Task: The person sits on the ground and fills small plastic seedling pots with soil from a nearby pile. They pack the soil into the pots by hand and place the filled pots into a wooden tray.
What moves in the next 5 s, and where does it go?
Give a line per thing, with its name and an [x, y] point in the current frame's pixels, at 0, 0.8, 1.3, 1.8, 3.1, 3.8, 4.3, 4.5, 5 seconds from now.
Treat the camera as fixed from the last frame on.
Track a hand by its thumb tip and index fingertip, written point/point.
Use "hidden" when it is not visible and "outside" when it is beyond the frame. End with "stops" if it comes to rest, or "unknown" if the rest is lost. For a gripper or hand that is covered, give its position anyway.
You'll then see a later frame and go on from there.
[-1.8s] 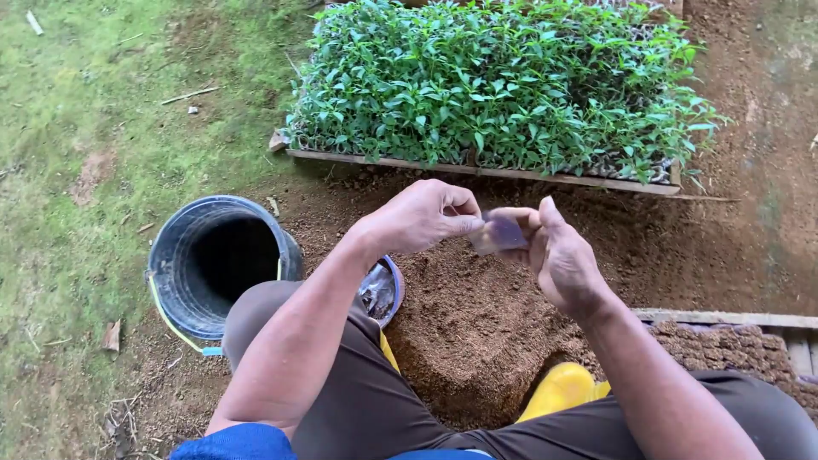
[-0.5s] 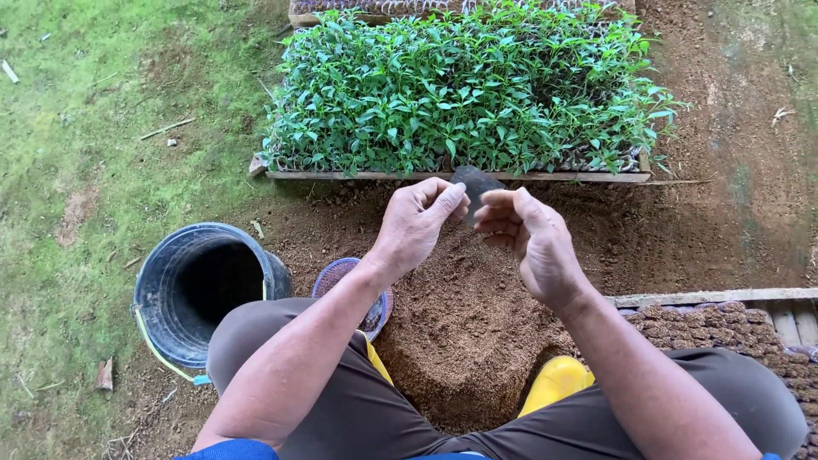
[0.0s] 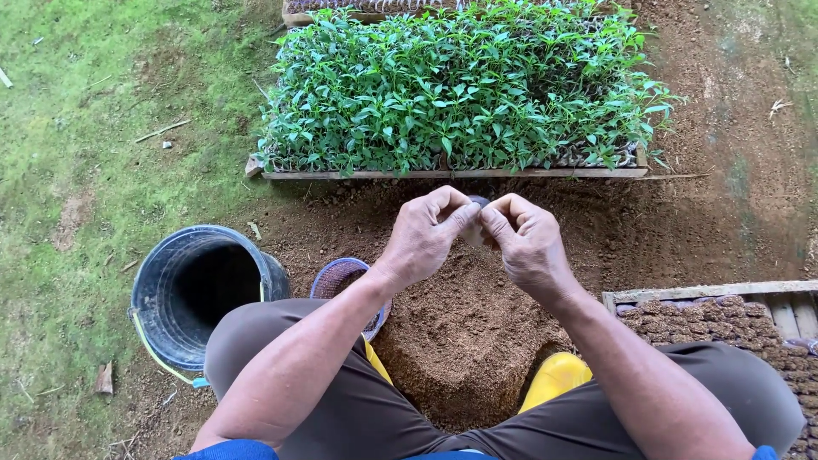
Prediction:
right hand: [478, 209]/[476, 223] [488, 204]/[487, 209] [489, 207]/[485, 230] [480, 209]/[480, 207] [495, 206]/[486, 234] [501, 199]/[496, 224] [500, 198]/[489, 231] [494, 196]/[484, 221] [485, 202]/[481, 213]

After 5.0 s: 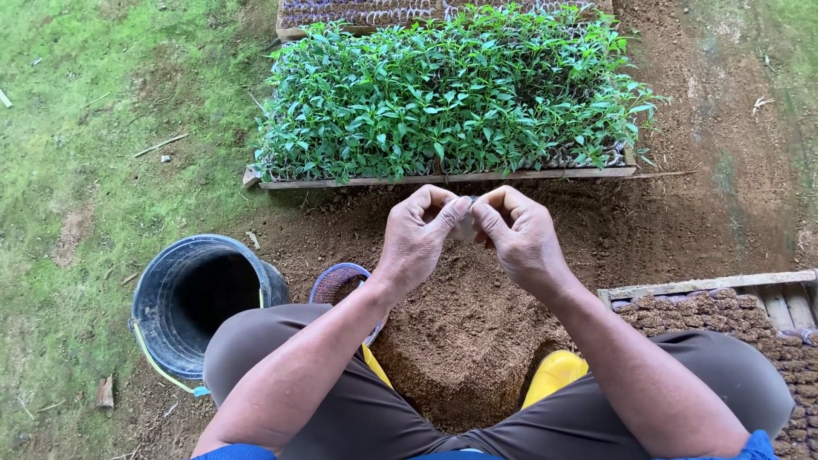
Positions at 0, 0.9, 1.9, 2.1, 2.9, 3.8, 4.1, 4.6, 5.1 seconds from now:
small clear plastic seedling bag: [467, 220] [473, 213] [476, 197] [475, 203] [480, 195] [480, 192] [471, 202] stops
left hand: [475, 200]/[469, 210] [469, 207]/[462, 207] [471, 212]/[469, 211] [463, 207]/[463, 211] [447, 203]/[448, 198] [463, 221]/[463, 202] [468, 212]/[467, 205] [462, 202]/[470, 191] [455, 209]/[467, 181]
right hand: [473, 206]/[470, 216] [488, 197]/[484, 207] [471, 208]/[481, 213] [484, 202]/[487, 209] [494, 196]/[489, 202] [496, 193]/[493, 200] [485, 202]/[484, 207] stops

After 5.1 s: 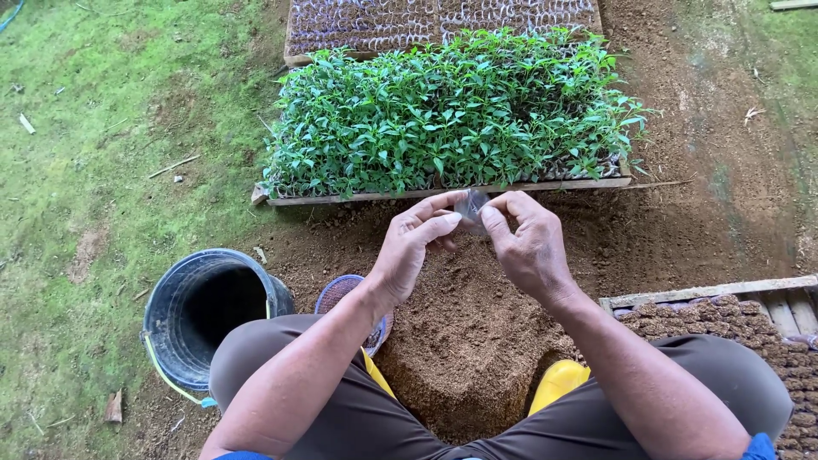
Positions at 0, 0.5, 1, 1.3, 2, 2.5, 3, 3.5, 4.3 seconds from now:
small clear plastic seedling bag: [472, 212] [471, 221] [477, 208] [479, 214] [477, 209] [477, 214] [475, 214] [472, 220] [441, 190]
left hand: [455, 219]/[466, 192] [461, 221]/[472, 210] [452, 219]/[468, 195] [454, 224]/[474, 201] [454, 212]/[468, 189] [434, 195]/[467, 196] [428, 188]/[463, 198] [428, 187]/[466, 204] [437, 209]/[444, 190]
right hand: [489, 210]/[483, 218] [482, 210]/[476, 224] [496, 202]/[489, 214] [496, 203]/[487, 223] [491, 202]/[490, 208] [487, 202]/[487, 208] [489, 200]/[489, 206] [484, 208]/[484, 211] [479, 267]/[484, 242]

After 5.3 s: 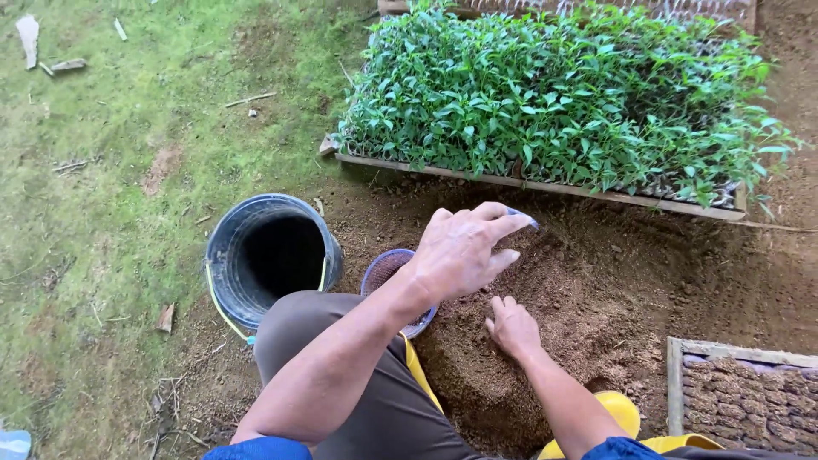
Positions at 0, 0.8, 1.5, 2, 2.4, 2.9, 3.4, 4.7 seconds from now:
small clear plastic seedling bag: [523, 220] [530, 251] [555, 288] [559, 286] [559, 290] [542, 288] [544, 284] [547, 263]
left hand: [514, 251]/[529, 218] [517, 278]/[532, 257] [541, 307]/[550, 296] [541, 312]/[555, 295] [544, 314]/[554, 297] [530, 293]/[538, 278] [525, 293]/[536, 278] [554, 288]/[554, 248]
right hand: [487, 322]/[497, 308] [614, 217]/[586, 229] [649, 213]/[621, 238] [635, 219]/[612, 253] [644, 217]/[613, 255] [593, 271]/[565, 271] [568, 281]/[546, 270] [554, 276]/[548, 274]

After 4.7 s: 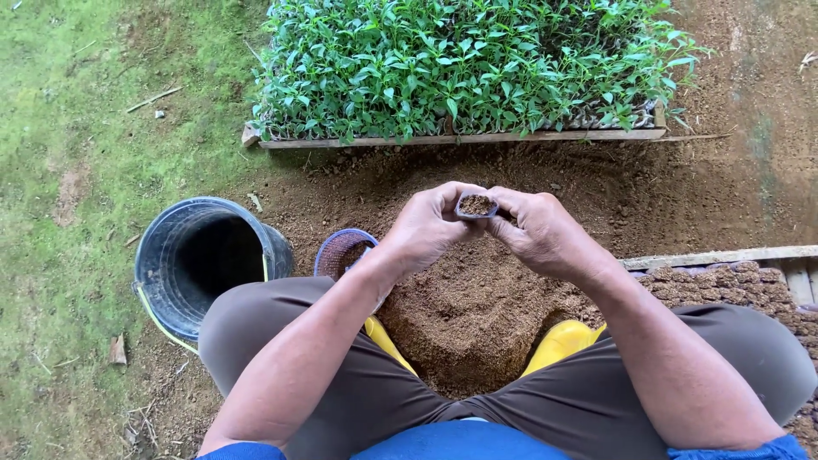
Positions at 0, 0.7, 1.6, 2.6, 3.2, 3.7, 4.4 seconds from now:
small clear plastic seedling bag: [476, 207] [486, 214] [484, 227] [497, 241] [478, 225] [493, 234] [487, 228]
left hand: [486, 230]/[482, 191] [495, 239]/[492, 201] [508, 247]/[504, 211] [512, 267]/[508, 239] [499, 253]/[497, 220] [515, 267]/[512, 231] [508, 253]/[500, 231]
right hand: [482, 219]/[478, 218] [543, 152]/[526, 187] [567, 125]/[559, 189] [534, 145]/[536, 214] [510, 220]/[486, 222] [525, 169]/[503, 151] [483, 216]/[481, 207]

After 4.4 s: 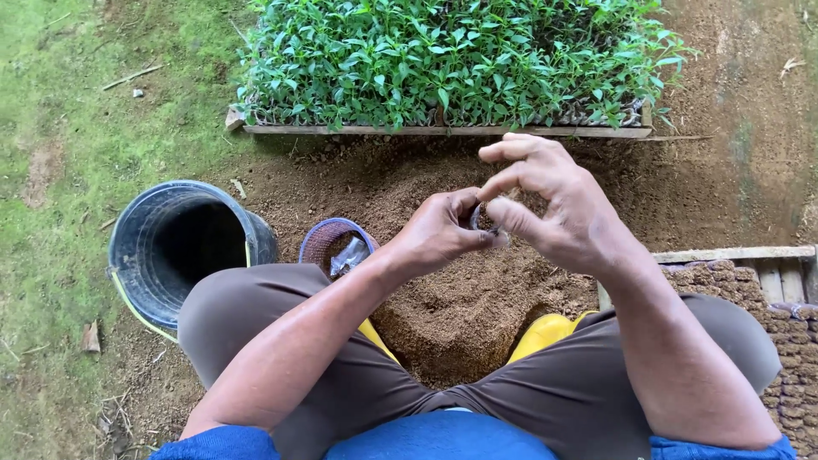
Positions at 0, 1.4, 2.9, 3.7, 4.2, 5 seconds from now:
small clear plastic seedling bag: [486, 220] [485, 203] [451, 179] [451, 180] [454, 184] [488, 219]
left hand: [506, 245]/[498, 223] [500, 234]/[498, 190] [477, 201]/[472, 166] [475, 203]/[471, 168] [477, 206]/[474, 172] [495, 245]/[496, 209]
right hand: [485, 206]/[482, 197] [456, 281]/[466, 250] [502, 185]/[500, 166] [504, 157]/[488, 177] [508, 156]/[487, 155] [557, 112]/[539, 168]

